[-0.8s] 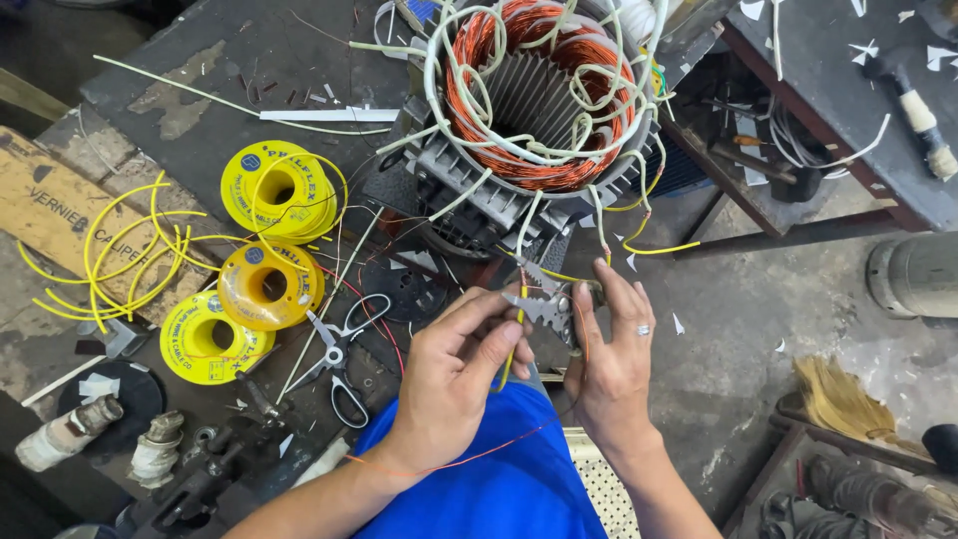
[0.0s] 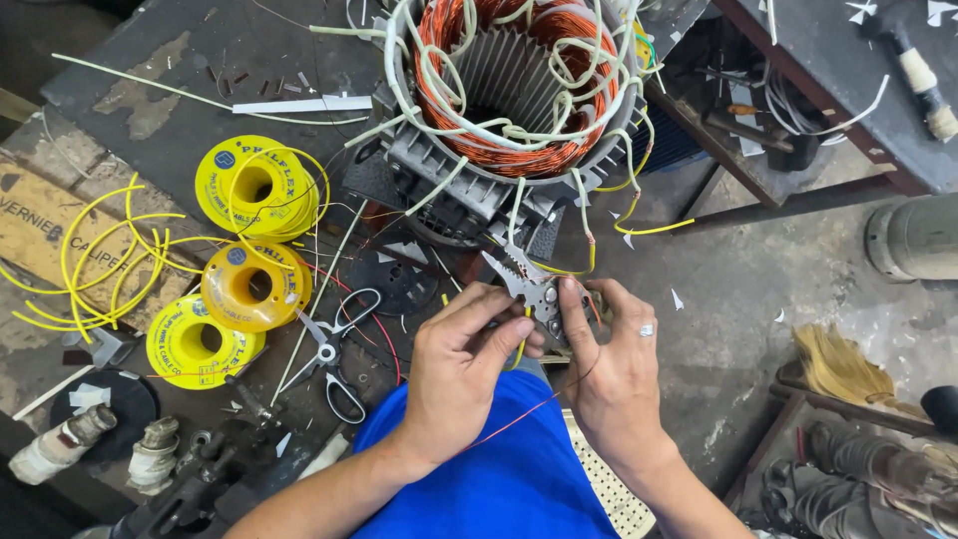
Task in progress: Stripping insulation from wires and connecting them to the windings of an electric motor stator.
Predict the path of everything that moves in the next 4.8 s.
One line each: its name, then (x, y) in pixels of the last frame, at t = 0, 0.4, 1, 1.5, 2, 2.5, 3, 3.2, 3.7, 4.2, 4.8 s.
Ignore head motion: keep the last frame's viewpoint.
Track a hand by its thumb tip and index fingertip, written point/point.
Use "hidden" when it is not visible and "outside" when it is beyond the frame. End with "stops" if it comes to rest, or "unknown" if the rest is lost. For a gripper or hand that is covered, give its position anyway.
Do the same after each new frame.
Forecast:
metal wire stripper pliers: (539, 296) (546, 295) (530, 309) (525, 303) (503, 341) (488, 331) (491, 329) (488, 330) (486, 328) stops
short yellow lead wire: (521, 347) (521, 352) (521, 303) (519, 291) (459, 280) (457, 280) (462, 284) (458, 350) (461, 361) stops
left hand: (529, 319)/(535, 318) (530, 319)/(534, 294) (517, 321)/(522, 282) (515, 310)/(519, 272) (447, 294)/(464, 283) (444, 292)/(462, 281) (449, 295)/(472, 292) stops
right hand: (585, 333)/(567, 285) (589, 332)/(566, 273) (524, 327)/(551, 293) (516, 324)/(512, 303) (502, 365)/(489, 344) (488, 360)/(474, 326) (492, 348)/(479, 332) (487, 354)/(473, 320) (488, 346)/(482, 327) (484, 339)/(486, 345) (478, 341)/(480, 348)

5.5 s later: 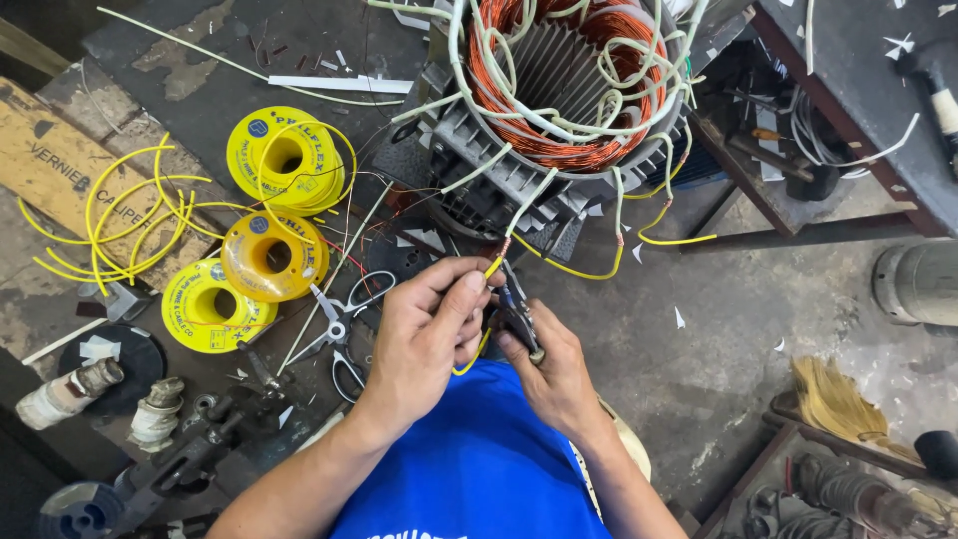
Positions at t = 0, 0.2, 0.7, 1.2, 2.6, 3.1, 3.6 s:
metal wire stripper pliers: (516, 314) (516, 315) (515, 314) (505, 322) (415, 266) stops
short yellow lead wire: (481, 347) (480, 348) (476, 359) (505, 274) (558, 297) (558, 297) hidden
motor stator with copper windings: (554, 87) (554, 87) (554, 87) (554, 87) (575, 77) (554, 79) (543, 89)
left hand: (476, 282)/(503, 283) (475, 282)/(502, 282) (477, 276)/(506, 275) (494, 280)/(513, 272) (523, 220)/(453, 194) (589, 253)/(513, 233) unknown
right hand: (503, 332)/(501, 334) (502, 331)/(498, 333) (497, 334)/(494, 357) (494, 351)/(498, 338) (641, 280)/(616, 264) (632, 304)/(608, 293) (624, 230)/(600, 222)

